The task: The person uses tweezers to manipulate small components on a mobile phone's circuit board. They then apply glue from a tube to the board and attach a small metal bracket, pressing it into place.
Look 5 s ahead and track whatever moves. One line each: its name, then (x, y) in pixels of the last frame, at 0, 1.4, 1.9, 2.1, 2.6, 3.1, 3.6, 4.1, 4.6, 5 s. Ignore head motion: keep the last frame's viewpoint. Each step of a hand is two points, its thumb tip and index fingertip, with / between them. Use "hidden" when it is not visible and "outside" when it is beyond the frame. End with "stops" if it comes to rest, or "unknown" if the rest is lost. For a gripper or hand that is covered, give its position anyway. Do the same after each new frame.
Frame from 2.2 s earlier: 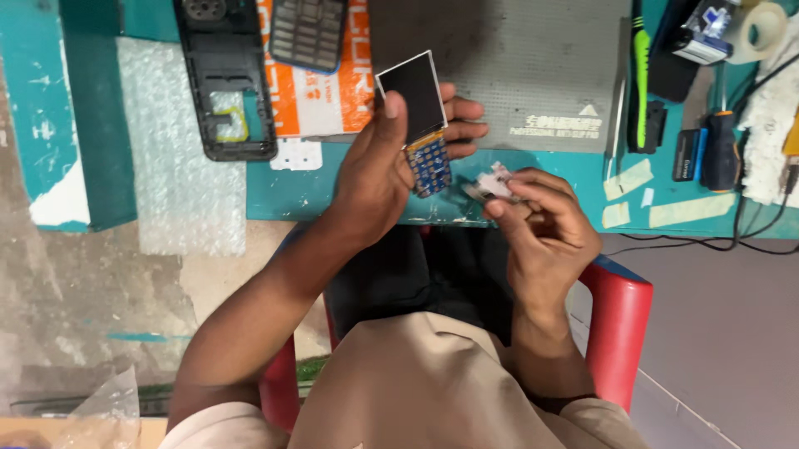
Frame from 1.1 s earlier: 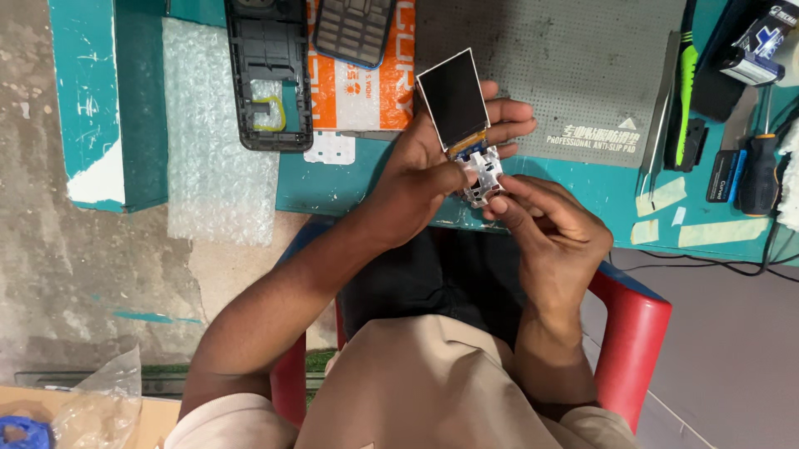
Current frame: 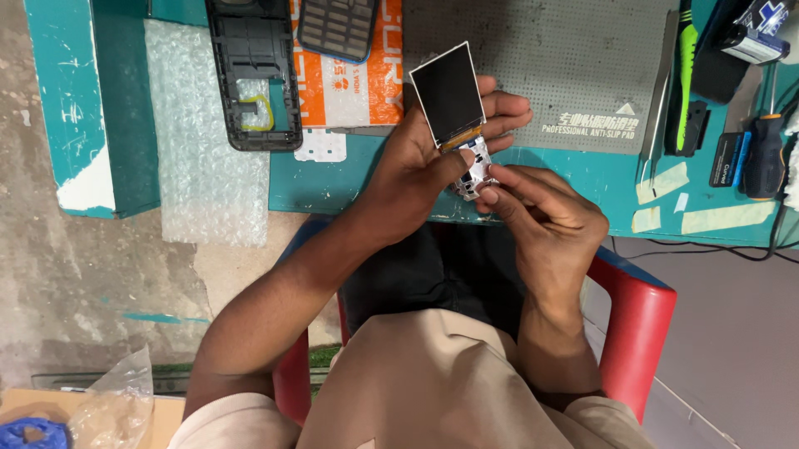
right hand: (486, 190)/(498, 162) (471, 203)/(508, 175) (468, 198)/(496, 177) (471, 194)/(496, 176) (472, 191)/(480, 183) (472, 189)/(474, 171) (471, 190)/(473, 165) (481, 191)/(472, 173) (479, 195)/(473, 180) (493, 198)/(515, 164)

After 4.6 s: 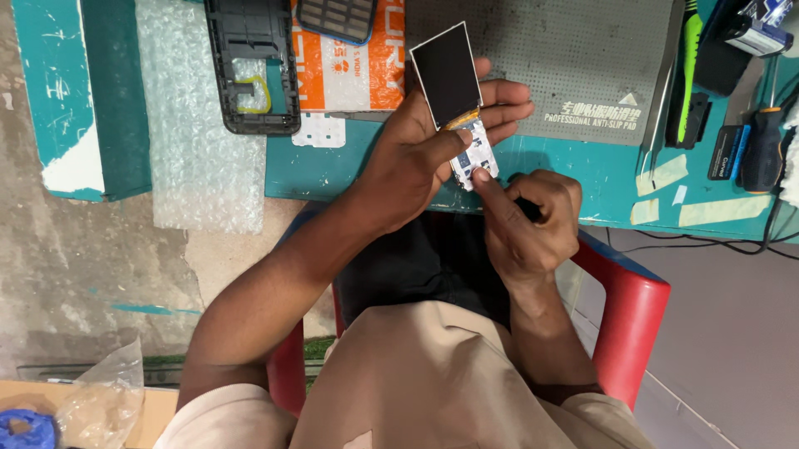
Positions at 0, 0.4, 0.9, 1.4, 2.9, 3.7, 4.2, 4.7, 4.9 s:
phone circuit board with LCD screen: (457, 107) (458, 105) (468, 122) (472, 132) (503, 115) (507, 112) (499, 105) (493, 95) (489, 91)
thin silver metal bracket: (473, 157) (473, 156) (479, 170) (479, 177) (498, 169) (502, 165) (496, 158) (494, 147) (494, 143)
left hand: (473, 132)/(485, 61) (472, 133)/(485, 59) (482, 148)/(502, 80) (485, 153)/(510, 92) (491, 154)/(518, 116) (493, 156)/(523, 120) (487, 139)/(513, 110) (484, 133)/(510, 98) (482, 128)/(506, 97)
right hand: (482, 186)/(477, 170) (497, 188)/(520, 154) (498, 166)/(498, 163) (496, 165)/(496, 165) (518, 150)/(521, 149) (525, 141)/(524, 150) (518, 153)/(519, 141) (509, 163)/(515, 132) (497, 176)/(510, 129)

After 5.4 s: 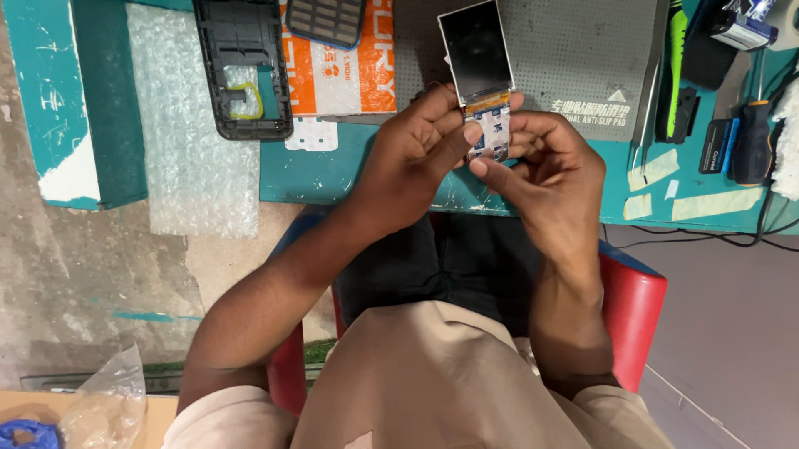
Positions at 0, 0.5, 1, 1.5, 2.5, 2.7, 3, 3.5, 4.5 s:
left hand: (477, 127)/(499, 86) (476, 127)/(498, 84) (475, 123)/(498, 85) (475, 122)/(497, 87) (481, 126)/(504, 84) (480, 128)/(502, 87) (481, 129)/(500, 86) (479, 129)/(499, 94) (479, 134)/(498, 103)
right hand: (479, 165)/(501, 123) (474, 155)/(500, 121) (475, 159)/(500, 118) (484, 160)/(499, 117) (492, 157)/(506, 122) (490, 157)/(505, 120) (491, 156)/(504, 121) (490, 149)/(502, 124) (490, 142)/(501, 126)

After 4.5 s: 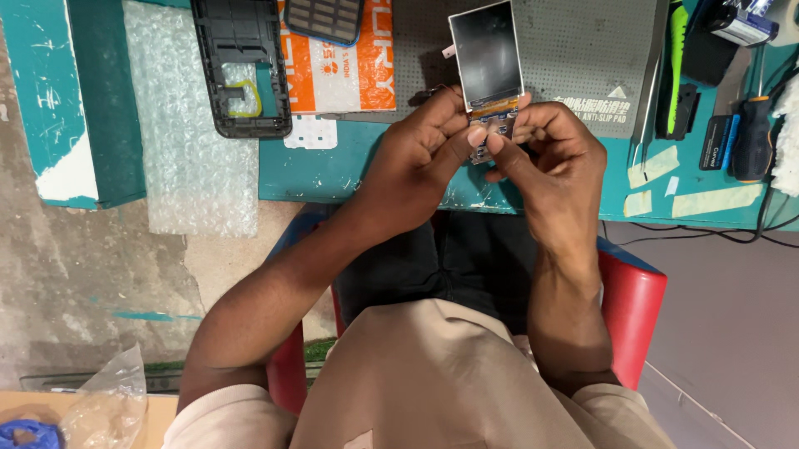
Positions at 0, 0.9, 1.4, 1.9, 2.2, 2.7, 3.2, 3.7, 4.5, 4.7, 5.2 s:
phone circuit board with LCD screen: (491, 87) (491, 92) (492, 99) (489, 104) (489, 109) (498, 115) (478, 105) (478, 99) (483, 112) (493, 100) (500, 87)
thin silver metal bracket: (489, 140) (489, 144) (490, 151) (486, 155) (483, 152) (496, 143) (489, 149) (492, 142) (526, 131) (535, 119) (546, 110)
left hand: (480, 132)/(500, 99) (481, 135)/(498, 114) (482, 139)/(501, 112) (484, 138)/(502, 108) (479, 133)/(498, 117) (489, 139)/(494, 120) (481, 134)/(503, 104) (471, 123)/(498, 98) (480, 149)/(501, 140) (476, 151)/(493, 136) (430, 234)/(444, 237)
right hand: (492, 140)/(503, 123) (513, 126)/(510, 132) (513, 125)/(506, 129) (508, 128)/(505, 130) (506, 130)/(506, 128) (499, 153)/(521, 118) (470, 170)/(528, 129) (477, 166)/(512, 135) (539, 164)/(553, 122) (549, 154)/(560, 109) (749, 408)/(703, 356)

